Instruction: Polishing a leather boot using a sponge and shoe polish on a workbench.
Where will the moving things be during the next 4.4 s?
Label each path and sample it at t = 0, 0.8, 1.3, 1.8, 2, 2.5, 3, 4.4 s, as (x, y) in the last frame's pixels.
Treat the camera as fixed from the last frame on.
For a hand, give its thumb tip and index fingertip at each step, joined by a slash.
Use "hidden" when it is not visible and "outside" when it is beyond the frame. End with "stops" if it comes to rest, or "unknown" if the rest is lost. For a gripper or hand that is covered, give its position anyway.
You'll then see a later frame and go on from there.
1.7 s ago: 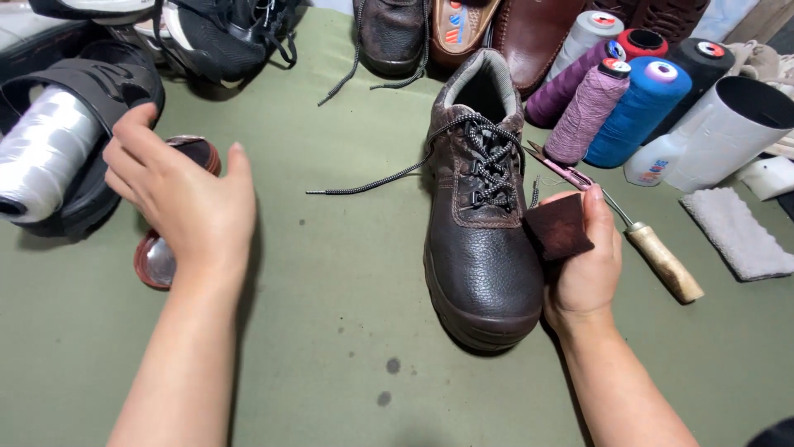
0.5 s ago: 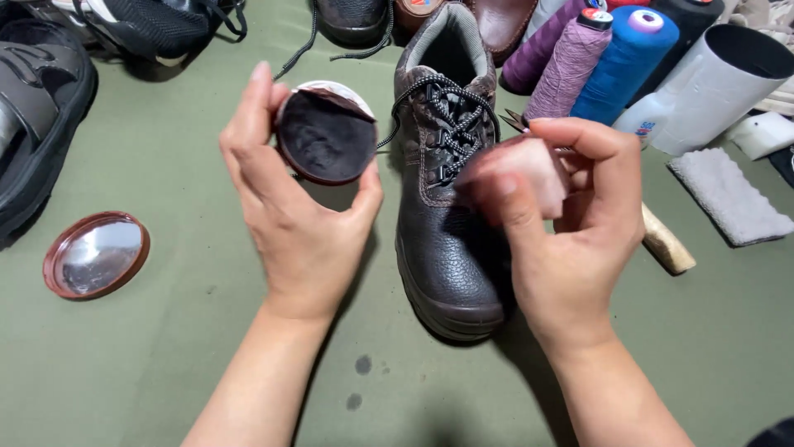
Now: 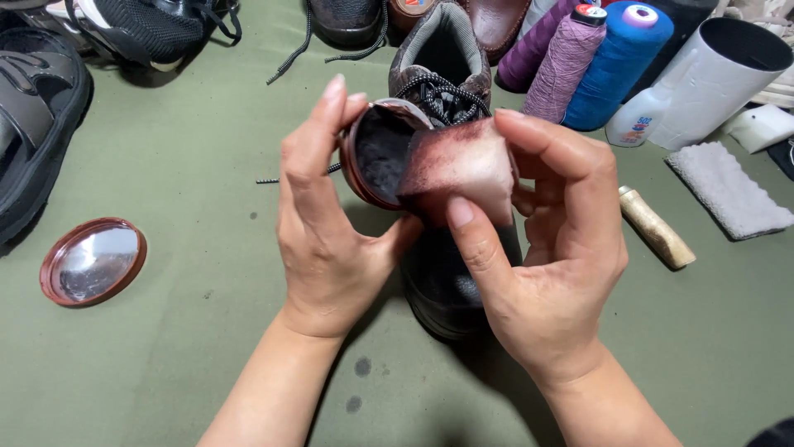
round open tin of dark shoe polish: (386, 154) (415, 164) (414, 165) (410, 162) (404, 160) (397, 157) (395, 156) (379, 149)
polish-stained white sponge: (459, 173) (454, 162) (448, 162) (434, 161) (427, 156) (411, 154) (410, 153) (394, 136)
left hand: (437, 185)/(327, 103) (457, 199)/(378, 128) (448, 188)/(375, 130) (448, 194)/(367, 132) (450, 197)/(360, 134) (436, 198)/(341, 133) (434, 204)/(341, 132) (426, 177)/(324, 116)
right hand: (464, 202)/(514, 126) (465, 193)/(521, 132) (451, 182)/(505, 145) (446, 195)/(478, 149) (452, 197)/(463, 149) (426, 210)/(431, 141) (419, 214)/(424, 144) (393, 235)/(416, 129)

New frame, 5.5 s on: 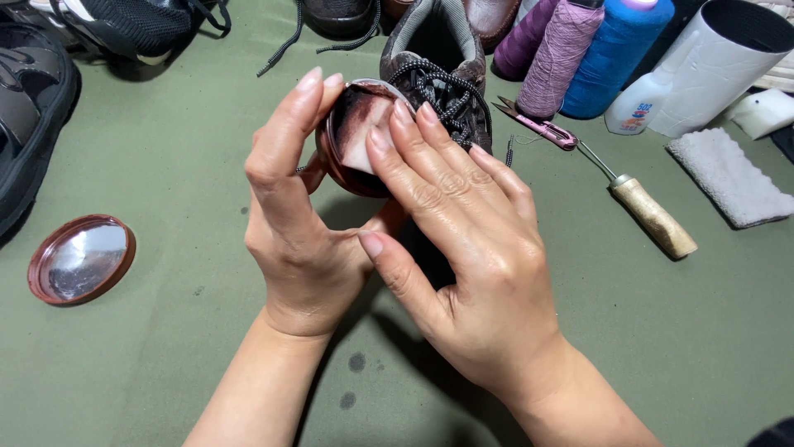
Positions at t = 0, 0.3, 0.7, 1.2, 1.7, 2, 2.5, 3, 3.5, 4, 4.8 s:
polish-stained white sponge: (372, 134) (375, 137) (380, 139) (381, 137) (382, 138) (382, 140) (377, 128) (374, 128) (382, 136) (385, 138) (395, 140)
left hand: (379, 177)/(307, 103) (385, 163)/(310, 105) (383, 166)/(313, 105) (389, 168)/(321, 114) (390, 170)/(319, 116) (396, 175)/(315, 113) (403, 166)/(301, 103) (406, 167)/(304, 106) (399, 175)/(324, 119) (400, 178)/(330, 123) (428, 189)/(307, 108)
right hand: (374, 228)/(373, 144) (372, 230)/(372, 146) (371, 230)/(371, 148) (372, 228)/(372, 147) (372, 228)/(369, 147) (372, 229)/(370, 148) (384, 223)/(395, 129) (379, 229)/(385, 138) (368, 233)/(371, 146) (370, 231)/(371, 144) (413, 189)/(431, 119)

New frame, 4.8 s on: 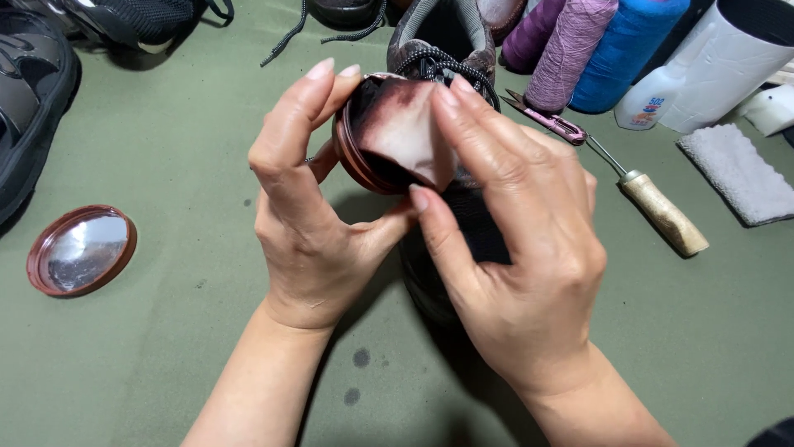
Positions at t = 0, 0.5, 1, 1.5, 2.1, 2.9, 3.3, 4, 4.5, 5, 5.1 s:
round open tin of dark shoe polish: (383, 134) (272, 103) (155, 113) stops
polish-stained white sponge: (406, 129) (529, 95) (553, 98) (566, 131) (540, 193) (509, 221) (478, 240) (512, 216) (530, 204) (507, 219) (568, 197)
left hand: (437, 182)/(314, 95) (328, 128)/(170, 45) (243, 108)/(117, 28) (408, 143)/(373, 106) (410, 159)/(395, 113) stops
right hand: (423, 181)/(444, 107) (548, 135)/(638, 61) (586, 131)/(601, 97) (621, 137)/(628, 92) (579, 187)/(575, 143) (479, 228)/(516, 182) (465, 234)/(500, 189) (481, 222)/(519, 182) (498, 212)/(533, 175) (491, 218)/(521, 183) (553, 188)/(595, 163)

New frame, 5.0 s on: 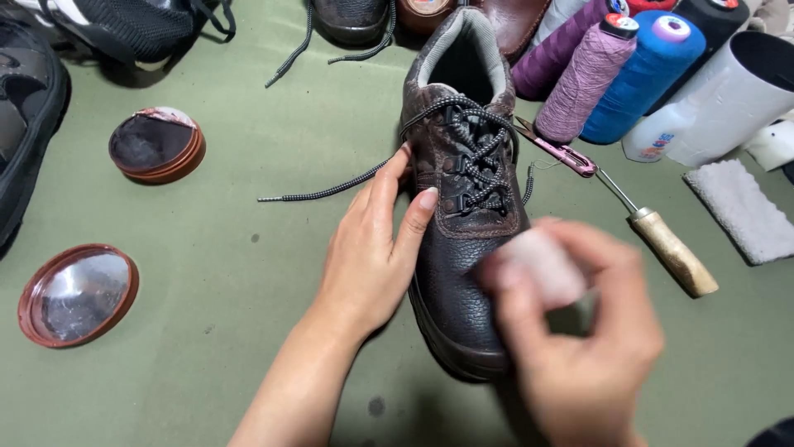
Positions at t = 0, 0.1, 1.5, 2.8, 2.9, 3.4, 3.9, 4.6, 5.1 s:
polish-stained white sponge: (531, 271) (592, 248) (534, 241) (538, 250) (500, 281) (528, 268) (519, 267) (520, 288) (560, 300)
left hand: (427, 196)/(408, 151) (427, 196)/(407, 150) (424, 194)/(401, 142) (423, 196)/(396, 142) (427, 197)/(398, 142) (451, 215)/(403, 143) (456, 221)/(412, 150) (439, 240)/(408, 183) (438, 241)/(407, 185)
right hand: (514, 268)/(546, 234) (577, 239)/(620, 216) (498, 255)/(545, 201) (519, 258)/(551, 216) (488, 279)/(513, 240) (500, 273)/(535, 235) (485, 275)/(528, 243) (497, 300)/(532, 265) (524, 313)/(564, 283)

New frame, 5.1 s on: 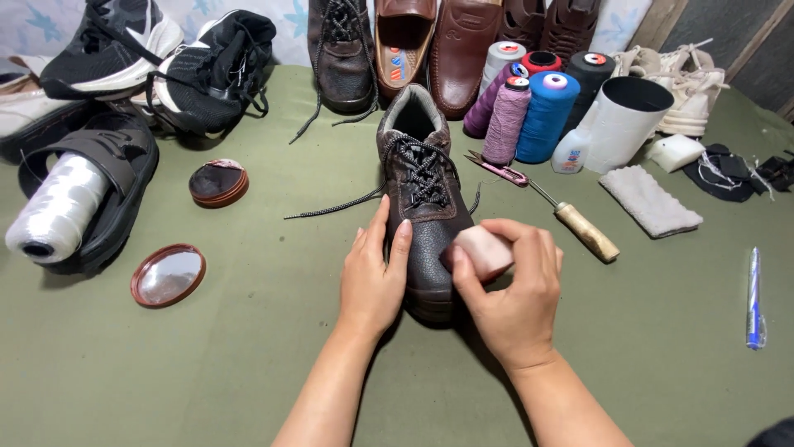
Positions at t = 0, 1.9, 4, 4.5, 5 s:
polish-stained white sponge: (479, 253) (457, 244) (457, 244) (457, 244) (447, 251)
left hand: (403, 229)/(385, 199) (438, 256)/(381, 184) (440, 261)/(376, 186) (431, 254)/(373, 186) (412, 243)/(364, 185)
right hand: (452, 259)/(473, 237) (574, 232)/(583, 196) unknown

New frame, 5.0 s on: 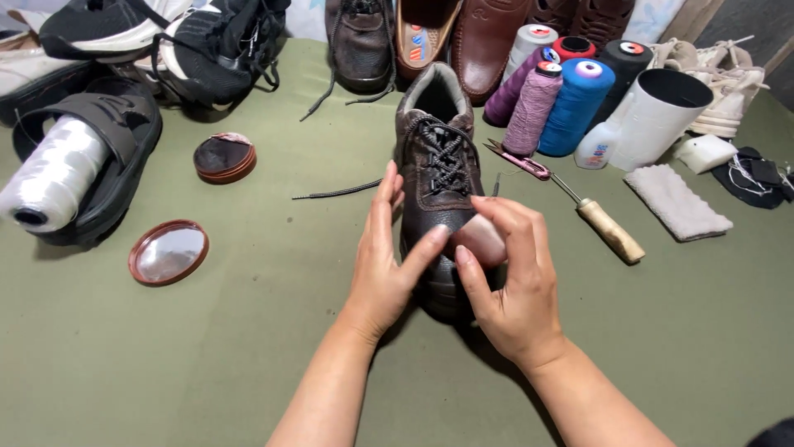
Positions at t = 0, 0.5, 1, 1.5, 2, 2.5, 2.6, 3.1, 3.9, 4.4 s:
polish-stained white sponge: (479, 242) (486, 238) (489, 236) (498, 231) (498, 231) (499, 230) stops
left hand: (439, 232)/(388, 167) (416, 216)/(406, 180) (418, 216)/(408, 183) (429, 216)/(404, 177) (428, 212)/(401, 176) (429, 211)/(405, 177) (430, 210)/(408, 176) (428, 210)/(409, 180) (429, 220)/(410, 189) (427, 220)/(410, 191)
right hand: (467, 248)/(477, 204) (469, 242)/(493, 201) (466, 246)/(496, 198) (470, 244)/(511, 184) (472, 243)/(508, 189) (472, 242)/(508, 189) (473, 242)/(508, 190) (475, 240)/(515, 187) (487, 236)/(504, 211) (486, 235)/(502, 213)

